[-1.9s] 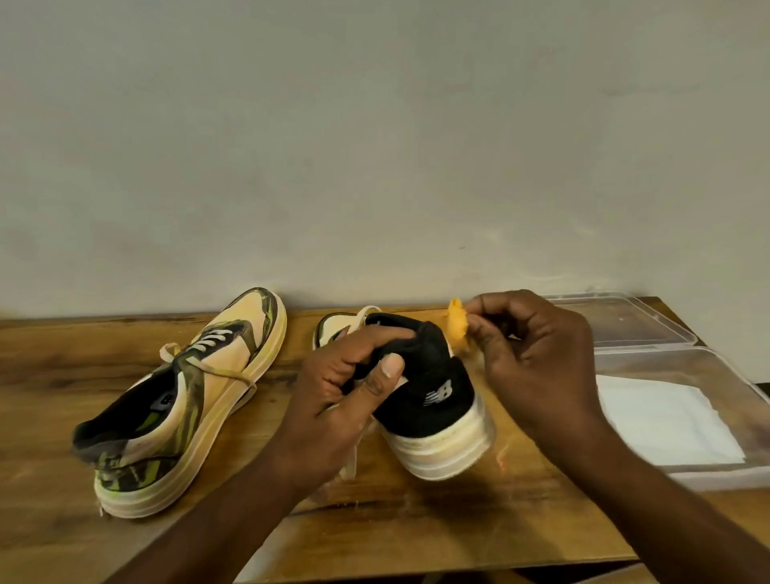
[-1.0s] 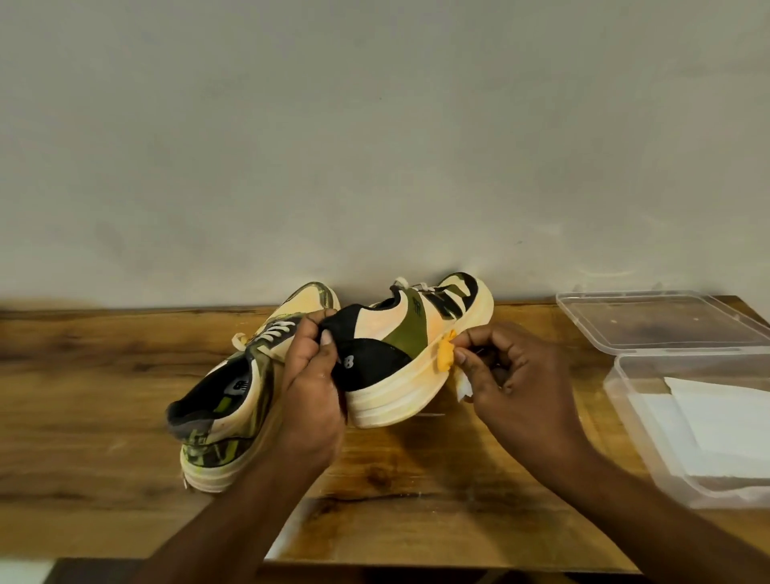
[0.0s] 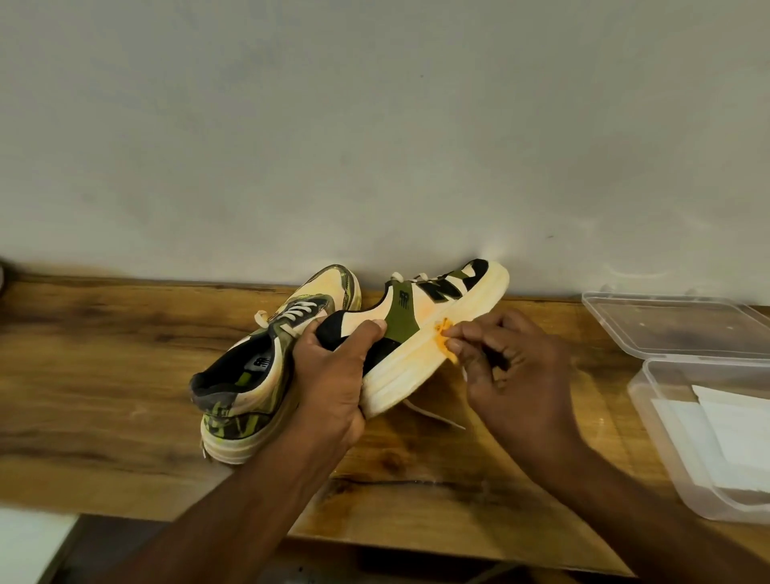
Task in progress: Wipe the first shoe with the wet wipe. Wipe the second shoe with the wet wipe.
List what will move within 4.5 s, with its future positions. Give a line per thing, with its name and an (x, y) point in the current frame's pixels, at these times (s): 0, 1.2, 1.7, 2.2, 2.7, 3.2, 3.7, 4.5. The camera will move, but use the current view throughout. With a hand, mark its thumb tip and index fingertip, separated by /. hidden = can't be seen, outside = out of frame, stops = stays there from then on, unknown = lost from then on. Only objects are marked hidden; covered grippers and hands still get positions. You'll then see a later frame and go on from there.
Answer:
cream and green sneaker with black heel: (413, 325) (437, 330) (441, 339) (439, 348) (487, 361) (555, 369) (553, 383) (553, 383)
cream sneaker with camouflage heel: (267, 365) (267, 365) (267, 365) (267, 365) (267, 365) (267, 365) (267, 365) (294, 354)
yellow-stained wet wipe: (446, 340) (418, 348) (412, 368) (491, 327) (522, 344) (587, 358) (578, 305) (399, 362)
left hand: (379, 327)/(362, 317) (408, 359)/(383, 336) (401, 359)/(381, 337) (409, 357)/(388, 332) (505, 401)/(454, 386) (628, 476)/(612, 431) (579, 434)/(556, 356) (306, 346)/(276, 364)
right hand: (455, 347)/(450, 322) (432, 370)/(420, 351) (421, 392)/(411, 369) (504, 327)/(502, 310) (518, 359)/(527, 351) (586, 367)/(592, 360) (570, 321)/(573, 305) (396, 380)/(394, 337)

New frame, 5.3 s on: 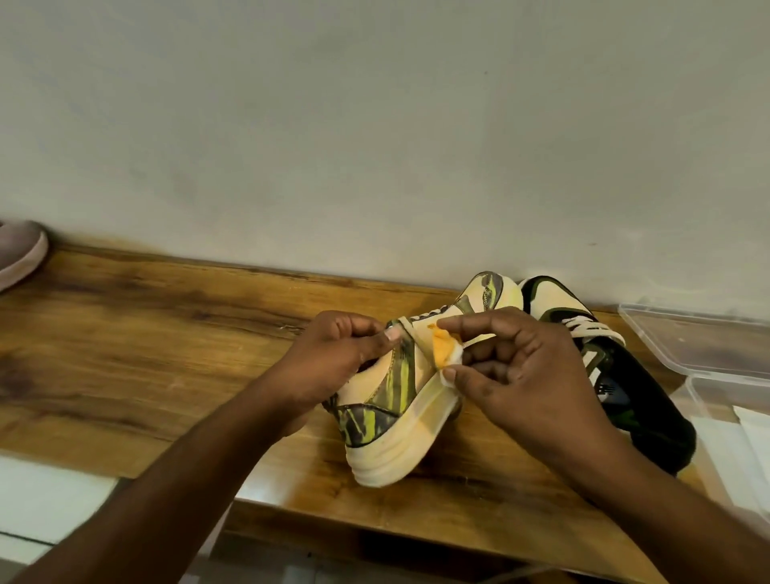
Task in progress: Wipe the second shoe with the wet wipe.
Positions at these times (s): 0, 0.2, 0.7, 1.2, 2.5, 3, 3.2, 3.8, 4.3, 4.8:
cream sneaker with camouflage heel: (411, 383) (413, 383) (413, 357) (419, 347) (417, 345) (409, 355) (402, 362) (399, 359) (420, 335) (424, 333)
yellow-stained wet wipe: (445, 349) (407, 373) (392, 374) (374, 387) (386, 378) (390, 379) (412, 365) (402, 355) (375, 348) (369, 356)
left hand: (394, 332)/(402, 353) (396, 339)/(407, 356) (387, 333)/(399, 349) (388, 331)/(396, 353) (393, 328)/(401, 350) (379, 324)/(389, 336) (379, 322)/(391, 335) (382, 319)/(396, 330) (388, 331)/(400, 342) (392, 335)/(403, 344)
right hand: (442, 374)/(442, 325) (411, 397)/(405, 353) (401, 393)/(393, 379) (388, 405)/(381, 405) (407, 387)/(394, 385) (402, 405)/(396, 401) (422, 385)/(415, 378) (411, 370)/(403, 362) (383, 372)/(378, 364) (371, 378)/(369, 367)

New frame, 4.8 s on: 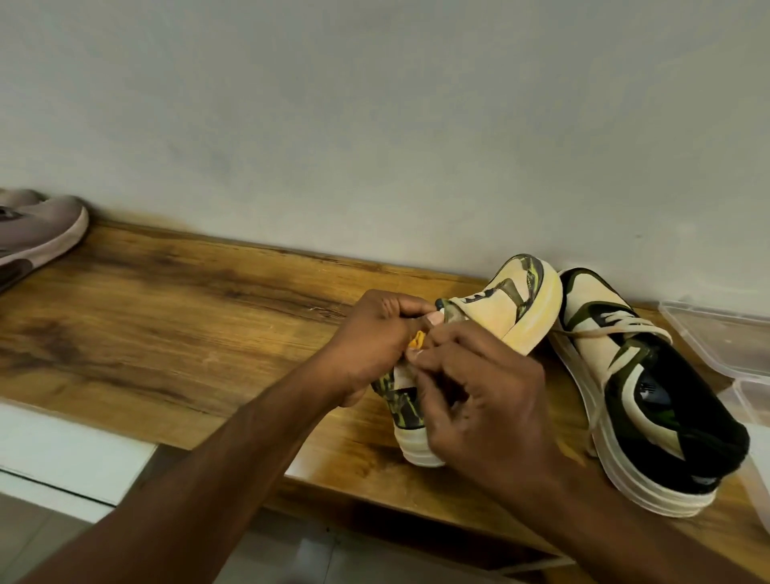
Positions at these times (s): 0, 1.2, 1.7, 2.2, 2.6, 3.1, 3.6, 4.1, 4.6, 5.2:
cream sneaker with camouflage heel: (472, 323) (446, 367) (456, 374) (455, 376) (454, 375) (450, 370) (443, 370) (444, 362) stops
yellow-stained wet wipe: (417, 343) (451, 310) (470, 303) (461, 309) (472, 307) (474, 321) (483, 329) (489, 316) (490, 318) (463, 322)
left hand: (436, 322)/(447, 333) (434, 315)/(444, 336) (444, 329)/(468, 327) (441, 332)/(462, 337) (437, 333)/(464, 332) (429, 327)/(457, 326) (430, 342)/(437, 340) (421, 337)/(435, 328) (433, 340)/(444, 330) (428, 340)/(436, 326)
right hand: (418, 365)/(417, 354) (463, 330)/(459, 323) (481, 319)/(480, 312) (464, 330)/(467, 322) (477, 324)/(478, 317) (475, 337)/(471, 307) (487, 350)/(484, 327) (493, 335)/(490, 320) (492, 338)/(489, 326) (463, 349)/(455, 328)

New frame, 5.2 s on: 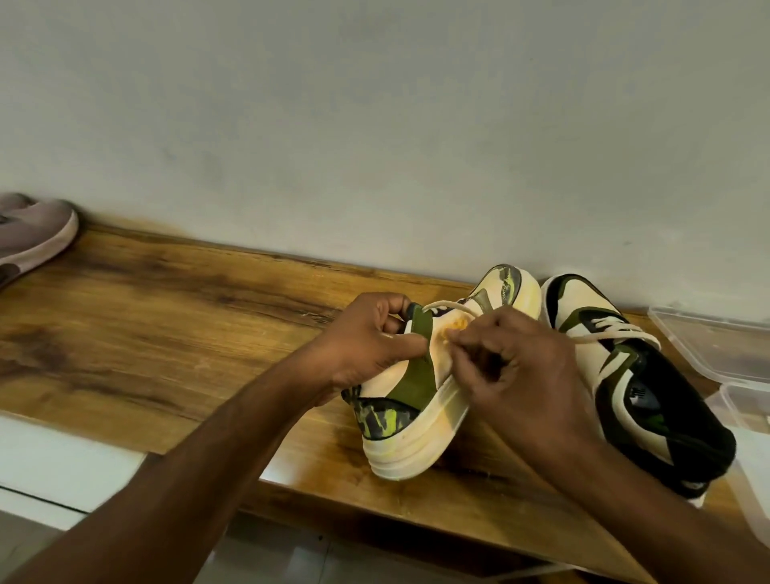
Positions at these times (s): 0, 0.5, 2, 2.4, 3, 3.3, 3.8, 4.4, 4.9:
cream sneaker with camouflage heel: (436, 368) (438, 378) (434, 405) (431, 403) (437, 375) (426, 375) stops
yellow-stained wet wipe: (455, 330) (503, 302) (458, 332) (461, 337) (497, 320) (488, 334) (471, 334) (501, 316) (505, 315)
left hand: (421, 348)/(429, 333) (424, 357)/(436, 340) (440, 388)/(436, 368) (428, 379)/(427, 366) (453, 319)/(408, 333) (475, 352)/(411, 321) (463, 360)/(417, 318) stops
right hand: (455, 357)/(447, 336) (504, 319)/(501, 301) (463, 356)/(456, 340) (463, 367)/(455, 351) (498, 339)/(500, 311) (493, 359)/(488, 345) (484, 353)/(476, 334) (511, 328)/(508, 319) (511, 325)/(509, 316)

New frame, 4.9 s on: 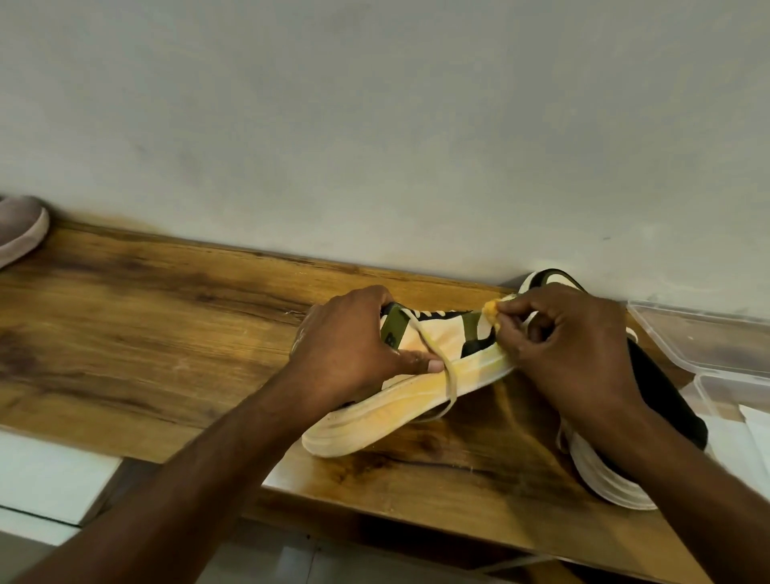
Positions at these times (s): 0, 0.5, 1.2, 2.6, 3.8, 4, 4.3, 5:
cream sneaker with camouflage heel: (411, 373) (412, 371) (413, 373) (419, 372) (396, 364) (394, 362) (388, 363) (388, 368)
yellow-stained wet wipe: (491, 311) (475, 321) (497, 308) (517, 303) (462, 363) (486, 349) (438, 364) (455, 345)
left hand: (446, 360)/(401, 314) (448, 362)/(403, 314) (448, 362)/(405, 312) (452, 365)/(407, 313) (430, 352)/(376, 321) (433, 348)/(401, 312) (427, 353)/(401, 316) (429, 353)/(401, 319)
right hand: (498, 320)/(495, 312) (486, 334)/(480, 322) (503, 320)/(499, 310) (521, 313)/(519, 303) (460, 374)/(456, 347) (482, 346)/(482, 334) (426, 367)/(413, 358) (458, 348)/(450, 350)

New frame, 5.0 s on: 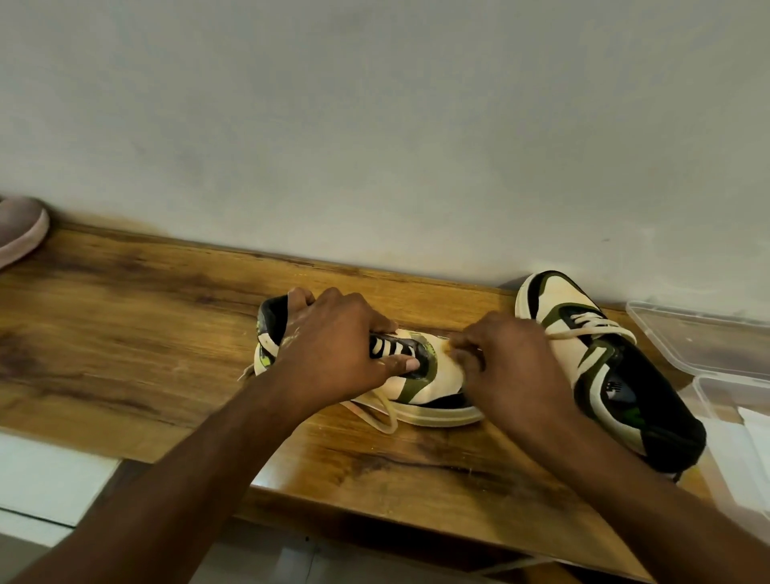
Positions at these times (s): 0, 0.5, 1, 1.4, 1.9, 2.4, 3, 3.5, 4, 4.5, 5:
yellow-stained wet wipe: (451, 348) (442, 355) (433, 361) (426, 367) (478, 356) (451, 383) (444, 372) (472, 353) (488, 346) (479, 345) (471, 340)
left hand: (425, 356)/(398, 321) (427, 363)/(400, 324) (427, 364)/(402, 325) (416, 359)/(403, 329) (406, 332)/(381, 318) (435, 401)/(374, 346) (434, 399)/(389, 335) (431, 399)/(389, 330) stops
right hand: (454, 352)/(446, 353) (446, 358)/(427, 354) (432, 372)/(409, 364) (437, 371)/(418, 360) (487, 371)/(477, 346) (452, 405)/(444, 397) (447, 400)/(435, 384) (478, 367)/(472, 355) (500, 361)/(494, 352) (488, 366)/(479, 354) (487, 356)/(476, 343)

